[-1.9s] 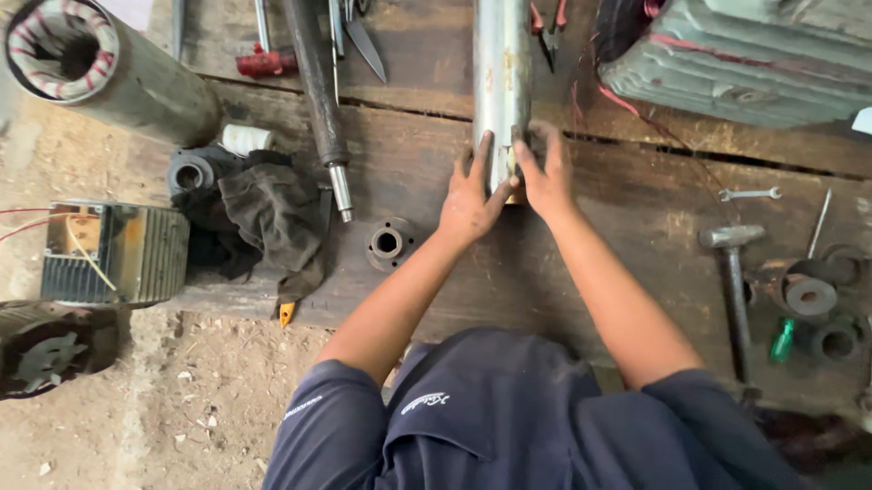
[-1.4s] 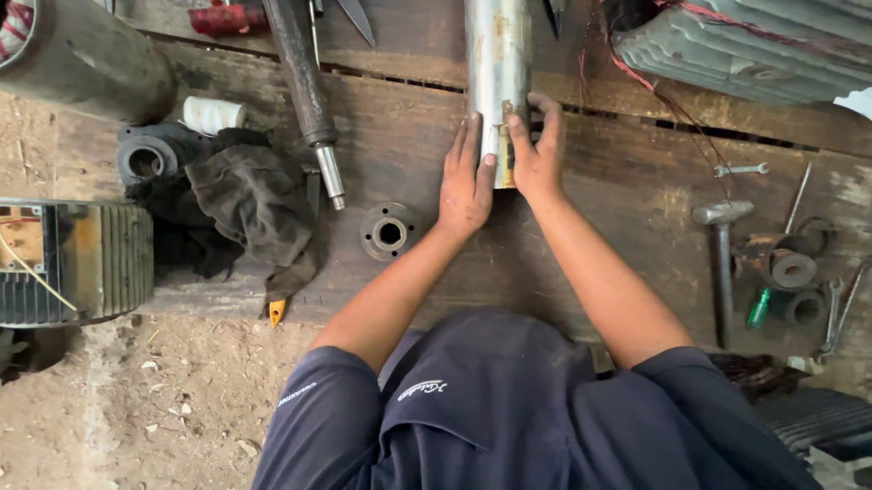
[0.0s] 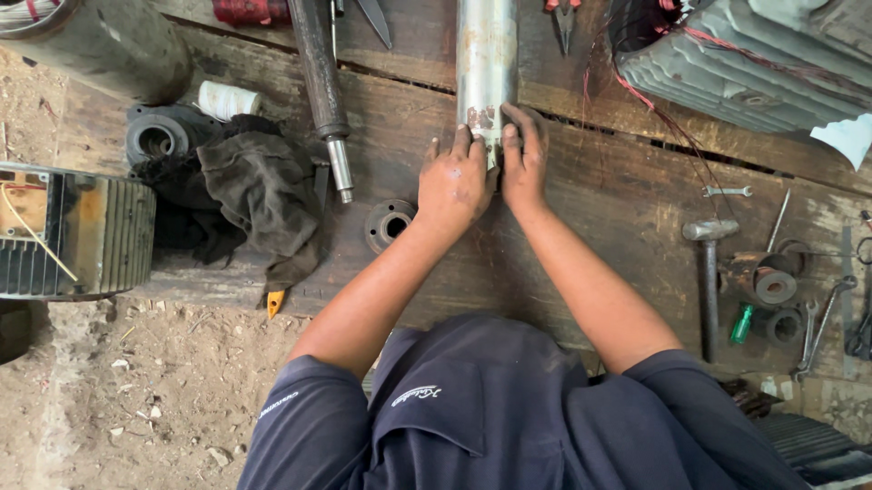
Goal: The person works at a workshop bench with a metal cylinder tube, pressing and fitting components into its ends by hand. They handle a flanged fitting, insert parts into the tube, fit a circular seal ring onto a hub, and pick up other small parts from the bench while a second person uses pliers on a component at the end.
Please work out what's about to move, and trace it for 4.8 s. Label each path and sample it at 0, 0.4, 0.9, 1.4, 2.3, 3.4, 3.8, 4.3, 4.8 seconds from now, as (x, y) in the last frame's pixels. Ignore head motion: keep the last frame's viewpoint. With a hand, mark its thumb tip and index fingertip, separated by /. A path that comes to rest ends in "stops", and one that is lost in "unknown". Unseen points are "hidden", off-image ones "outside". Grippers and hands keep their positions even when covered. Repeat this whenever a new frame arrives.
shiny steel tube: (486, 75) (487, 77) (488, 69) (489, 72) (482, 146) (489, 101) (504, 5) (497, 6) (495, 6)
left hand: (492, 169)/(476, 134) (493, 171)/(477, 136) (492, 169)/(479, 139) (498, 151)/(479, 140) (684, 440)/(717, 410) (535, 214)/(529, 162) (492, 168)/(463, 109) (485, 144)/(436, 72) (479, 125)/(425, 71)
right hand: (509, 128)/(508, 109) (510, 128)/(509, 109) (513, 129)/(512, 108) (511, 129)/(512, 109) (513, 136)/(515, 116) (500, 144)/(505, 125) (523, 179)/(531, 160) (547, 252)/(556, 236) (544, 260)/(555, 240)

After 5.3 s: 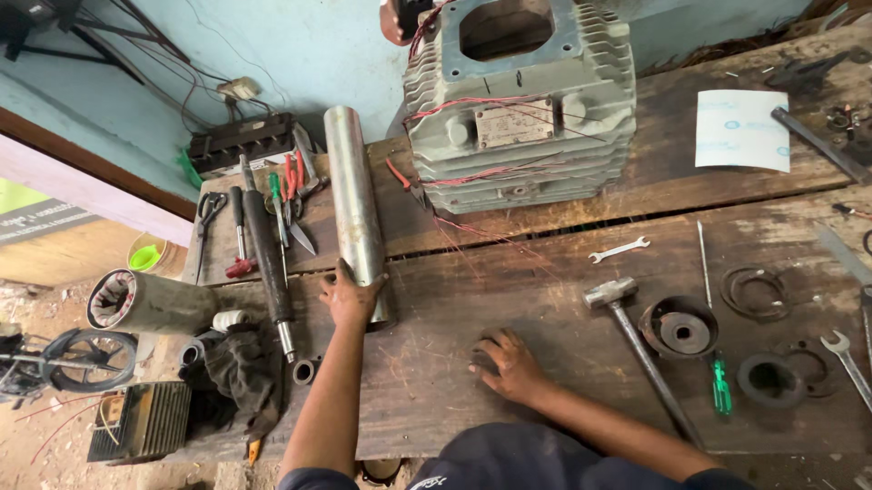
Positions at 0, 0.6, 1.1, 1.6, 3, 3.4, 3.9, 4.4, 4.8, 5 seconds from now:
shiny steel tube: (356, 211) (355, 208) (356, 224) (360, 248) (369, 270) (372, 279) (384, 285) (392, 287) (408, 280) (403, 275)
left hand: (385, 281)/(337, 259) (386, 279)/(338, 259) (375, 269)/(336, 265) (343, 318)/(337, 325) (364, 321)/(370, 324) (369, 321)/(377, 326) (381, 326)/(388, 326) (390, 335)/(400, 340) (397, 333)/(408, 340) (405, 350)/(415, 355)
right hand: (474, 369)/(476, 348) (477, 370)/(479, 349) (479, 370)/(482, 350) (478, 369)/(481, 350) (480, 365)/(484, 350) (482, 367)/(485, 351) (481, 368)/(481, 352) (418, 337)/(420, 303) (440, 321)/(446, 309) (448, 336)/(455, 321)

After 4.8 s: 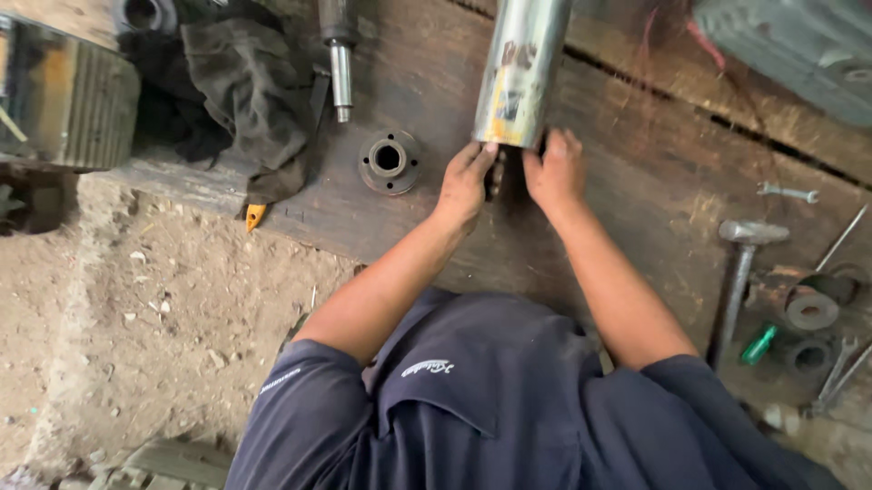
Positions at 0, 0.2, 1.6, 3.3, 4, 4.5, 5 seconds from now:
shiny steel tube: (522, 71) (523, 60) (529, 118) hidden hidden (561, 61) (586, 42)
left hand: (491, 143)/(499, 158) (492, 170)/(499, 180) (491, 283)/(483, 219) unknown
right hand: (529, 147)/(543, 136) (527, 169)/(544, 157) (533, 263)/(550, 253) unknown

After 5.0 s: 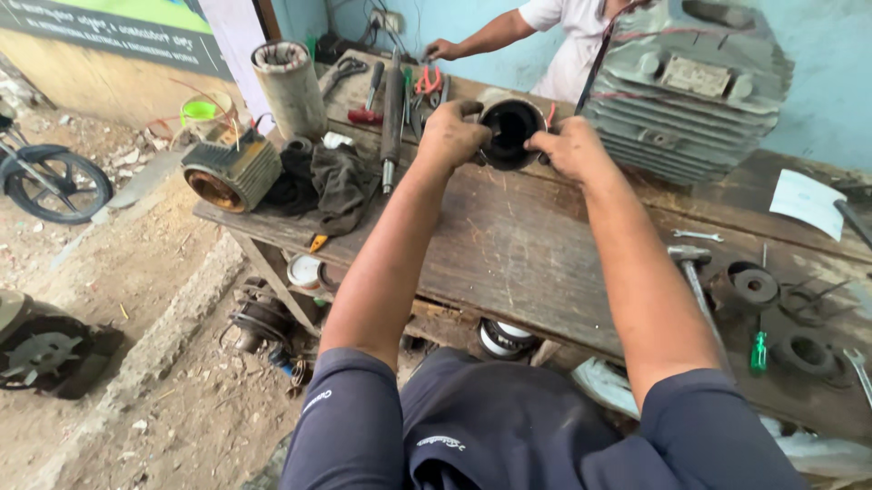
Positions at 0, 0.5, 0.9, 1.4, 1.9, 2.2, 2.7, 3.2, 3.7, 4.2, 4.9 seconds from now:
shiny steel tube: (508, 125) (492, 176) (487, 199) (492, 152) (487, 148) (484, 168) (487, 179) (491, 179) (486, 178) (494, 138) (509, 145)
small steel hammer: (443, 111) (443, 111) (443, 111) (443, 111) (443, 111) (443, 111) (443, 111) (443, 111) (443, 111) (443, 111) (476, 138)
left hand: (484, 135)/(480, 105) (475, 244)/(469, 208) (461, 302)/(470, 261) (471, 232)/(478, 203) (464, 219)/(468, 193) (479, 231)/(466, 199) (477, 234)/(473, 198) (436, 213)/(397, 174) (393, 187)/(368, 174) (441, 140)/(444, 117) (470, 160)/(474, 136)
right hand: (526, 139)/(539, 145) (511, 259)/(528, 260) (499, 317)/(513, 315) (499, 245)/(511, 240) (502, 239)/(516, 232) (502, 237)/(508, 209) (494, 227)/(494, 200) (492, 237)/(494, 199) (486, 244)/(488, 227) (492, 247)/(499, 240) (493, 246)/(499, 228)

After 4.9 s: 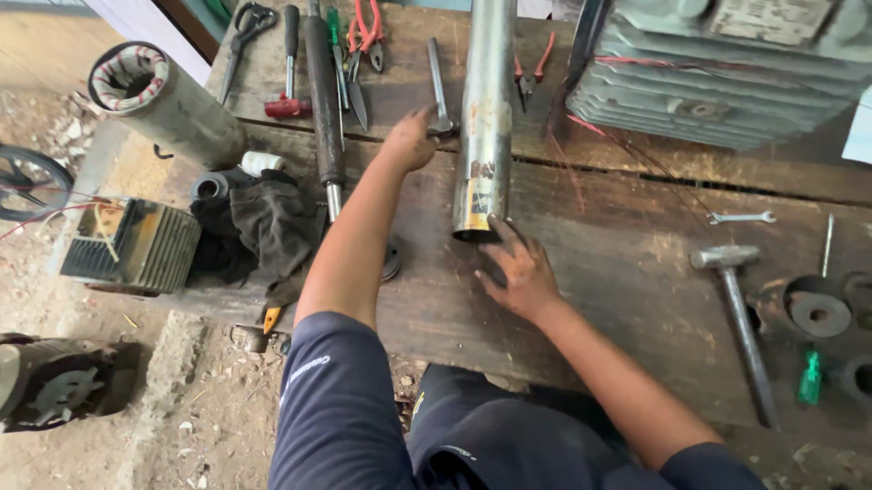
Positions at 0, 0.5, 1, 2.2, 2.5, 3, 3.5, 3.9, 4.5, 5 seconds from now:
shiny steel tube: (486, 112) (487, 159) (487, 159) (446, 193) (433, 186) (437, 197) (442, 219) (471, 286) stops
dark flanged metal hub: (391, 261) (391, 261) (374, 261) (376, 267) (376, 267) (376, 267) (376, 267) (376, 267) (485, 337) (630, 421)
left hand: (438, 139)/(438, 102) (356, 268)/(321, 238) (387, 269)/(343, 246) (460, 259)/(439, 219) (465, 243)/(443, 203) (455, 237)/(440, 201) (456, 240)/(441, 202) (388, 234)/(350, 198) (472, 315)/(454, 283) (569, 365)/(591, 354)
right hand: (481, 275)/(486, 250) (558, 346)/(566, 326) (565, 344)/(575, 331) (562, 348)/(570, 340) (564, 346)/(572, 340) (563, 347)/(572, 340) (564, 349)/(572, 344) (563, 348)/(572, 342) (540, 376)/(566, 333) (580, 436)/(664, 392)

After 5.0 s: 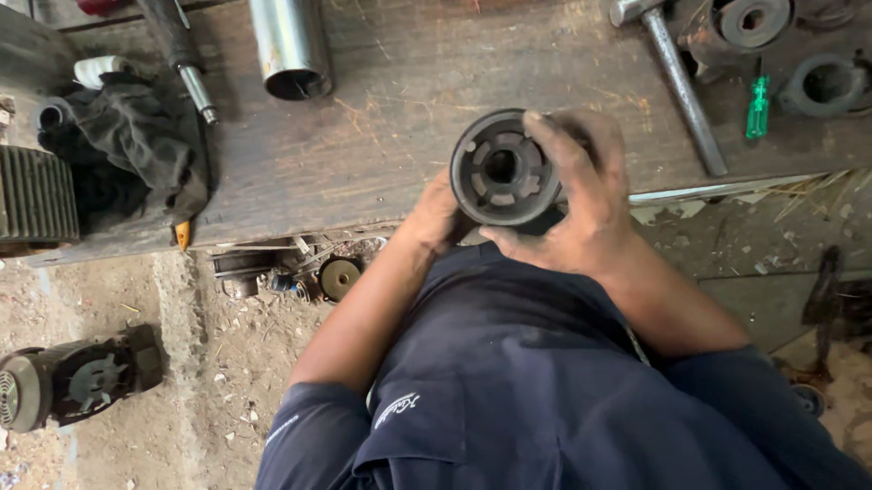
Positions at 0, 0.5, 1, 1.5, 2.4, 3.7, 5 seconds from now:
dark flanged metal hub: (507, 169) (504, 188) (519, 195) (522, 203) (516, 212) (544, 188) (571, 182)
left hand: (479, 167)/(507, 152) (497, 184)/(528, 158) (505, 195)/(529, 176) (515, 206)/(540, 177) (527, 202)/(552, 178) (517, 227)/(504, 154) (523, 224)/(544, 206)
right hand: (487, 223)/(540, 123) (486, 244)/(538, 159) (494, 261)/(514, 169) (502, 271)/(533, 175) (498, 279)/(567, 208) (536, 250)/(613, 146) (573, 258)/(589, 127)

